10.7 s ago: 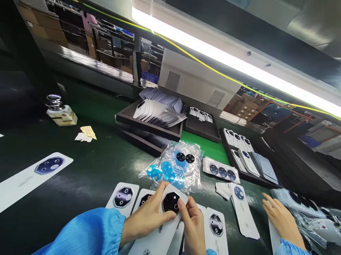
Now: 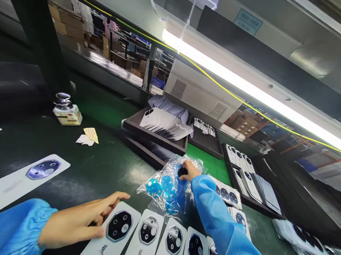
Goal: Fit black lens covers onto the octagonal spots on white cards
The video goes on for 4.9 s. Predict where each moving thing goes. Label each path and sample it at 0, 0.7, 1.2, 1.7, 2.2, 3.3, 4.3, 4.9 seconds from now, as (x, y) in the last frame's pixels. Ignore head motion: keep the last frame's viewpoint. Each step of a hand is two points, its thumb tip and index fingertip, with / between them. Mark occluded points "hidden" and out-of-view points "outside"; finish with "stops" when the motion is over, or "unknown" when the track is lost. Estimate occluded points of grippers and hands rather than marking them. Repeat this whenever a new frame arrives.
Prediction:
white card with octagonal spot: hidden (165, 202) (163, 198) (157, 197) (156, 198) (157, 200) (174, 199) (173, 199)
black lens cover: (183, 172) (182, 173) (180, 174) (179, 176) (179, 176) (184, 175) (191, 184) (190, 184)
right hand: (178, 171)/(180, 166) (181, 180)/(179, 173) (181, 184)/(178, 171) (177, 184)/(179, 173) (178, 184)/(176, 173) (183, 181)/(181, 174) (188, 190)/(185, 182) (188, 191)/(185, 180)

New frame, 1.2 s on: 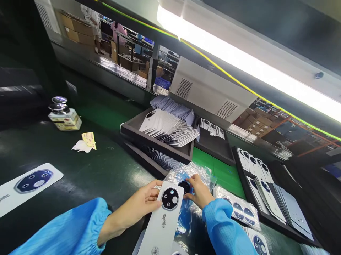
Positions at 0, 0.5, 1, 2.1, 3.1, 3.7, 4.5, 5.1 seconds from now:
white card with octagonal spot: (163, 222) (155, 221) (154, 223) (155, 226) (176, 223) (175, 222) stops
black lens cover: (184, 187) (184, 189) (183, 188) (189, 190) (198, 202) stops
left hand: (168, 203)/(169, 188) (161, 200)/(161, 188) (160, 201)/(162, 187) (161, 202)/(163, 187) (182, 204)/(183, 189) (179, 203)/(181, 187) stops
right hand: (186, 197)/(183, 181) (182, 197)/(184, 183) (183, 196)/(180, 184) (189, 194)/(186, 186) (194, 206)/(191, 195) stops

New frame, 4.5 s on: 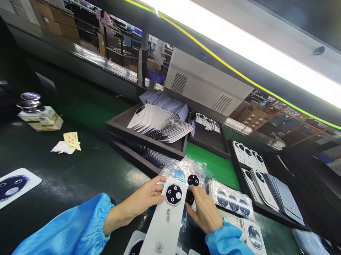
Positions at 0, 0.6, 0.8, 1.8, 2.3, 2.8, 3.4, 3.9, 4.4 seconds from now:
white card with octagonal spot: (167, 218) (166, 218) (162, 225) (148, 254) stops
black lens cover: (190, 197) (190, 197) (193, 196) (162, 223) (161, 222) (161, 224) (160, 224) stops
left hand: (171, 198)/(172, 184) (171, 198)/(171, 184) (167, 203)/(168, 187) (153, 228)/(161, 205) (152, 229)/(161, 205) (151, 230)/(159, 207) (152, 230)/(160, 207) (153, 230)/(160, 207) (155, 227)/(161, 207)
right hand: (190, 202)/(186, 188) (190, 202)/(185, 188) (194, 201)/(192, 185) (165, 233)/(165, 210) (162, 234)/(163, 210) (164, 233)/(163, 210) (164, 233)/(162, 212) (164, 234)/(160, 212) (159, 239)/(158, 213)

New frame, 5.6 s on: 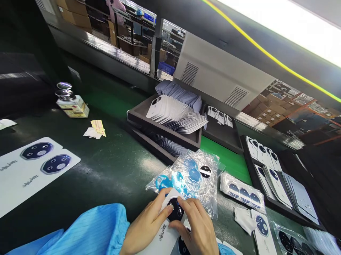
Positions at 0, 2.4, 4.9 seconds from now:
white card with octagonal spot: (162, 231) (152, 243) hidden
black lens cover: (175, 210) (167, 217) hidden
left hand: (172, 204)/(176, 193) (176, 214)/(171, 200) unknown
right hand: (171, 224)/(175, 198) (167, 241)/(167, 235) (203, 123)/(207, 121)

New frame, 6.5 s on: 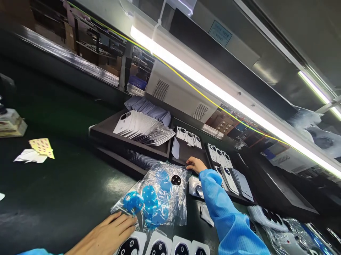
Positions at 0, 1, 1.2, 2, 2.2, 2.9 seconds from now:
white card with octagonal spot: (126, 252) (126, 252) (126, 252) (126, 252) (126, 252) outside
black tray with a few white cards: (189, 152) (189, 153) (189, 155) (187, 159) stops
left hand: outside/(134, 228) outside/(135, 229) outside/(134, 228) outside/(128, 240) outside/(130, 242) outside/(136, 222)
right hand: (184, 166)/(184, 164) (182, 170)/(183, 168) (184, 170)/(184, 166) (156, 247)/(153, 237) (175, 210)/(172, 203) (171, 184)/(172, 178)

